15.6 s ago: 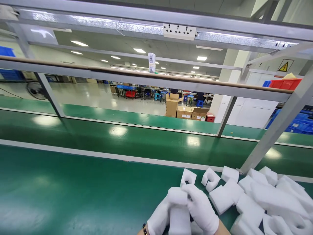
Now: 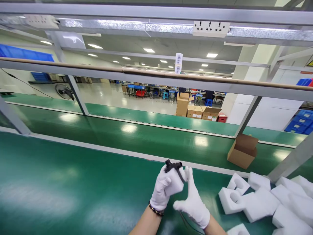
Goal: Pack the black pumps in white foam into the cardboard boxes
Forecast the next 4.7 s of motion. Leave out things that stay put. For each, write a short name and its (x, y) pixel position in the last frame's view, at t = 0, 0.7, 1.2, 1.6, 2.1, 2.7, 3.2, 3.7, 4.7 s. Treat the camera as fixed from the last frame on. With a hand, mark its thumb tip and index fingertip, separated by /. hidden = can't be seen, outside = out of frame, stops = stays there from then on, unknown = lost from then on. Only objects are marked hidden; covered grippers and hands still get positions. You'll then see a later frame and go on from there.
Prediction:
white foam sleeve: (174, 181) (142, 161) (164, 212) (170, 191) (196, 169) (195, 135) (190, 137) (186, 132) hidden
black pump with wires: (174, 167) (137, 152) (166, 195) (170, 180) (198, 161) (195, 129) (192, 129) (186, 126) (174, 137)
small open cardboard box: (242, 152) (242, 152) (242, 152) (242, 152) (242, 152) (242, 152) (242, 152) (187, 137) (173, 134)
left hand: (168, 177)/(171, 165) (139, 160)/(138, 152) (167, 210)/(169, 172) (172, 196)/(165, 163) (194, 177)/(184, 155) (194, 139)/(188, 129) (178, 131)/(184, 128) (188, 137)/(187, 136) (172, 135)/(171, 133)
right hand: (173, 203)/(186, 170) (158, 222)/(158, 207) (169, 164)/(167, 167) (169, 193)/(171, 176) (185, 186)/(190, 155) (189, 145)/(194, 134) (189, 143)/(190, 136) (185, 136)/(190, 129) (176, 144)/(178, 143)

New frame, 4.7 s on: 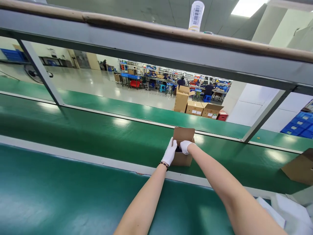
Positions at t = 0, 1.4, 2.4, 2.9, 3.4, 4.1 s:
left hand: (175, 140)/(172, 136) outside/(222, 216) outside unknown
right hand: (179, 152)/(181, 151) outside outside outside outside/(223, 233) outside

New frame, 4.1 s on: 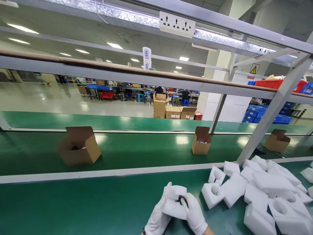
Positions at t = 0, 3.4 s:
black pump with wires: (259, 151) (203, 135)
right hand: (183, 198)/(180, 198) (207, 135)/(206, 136)

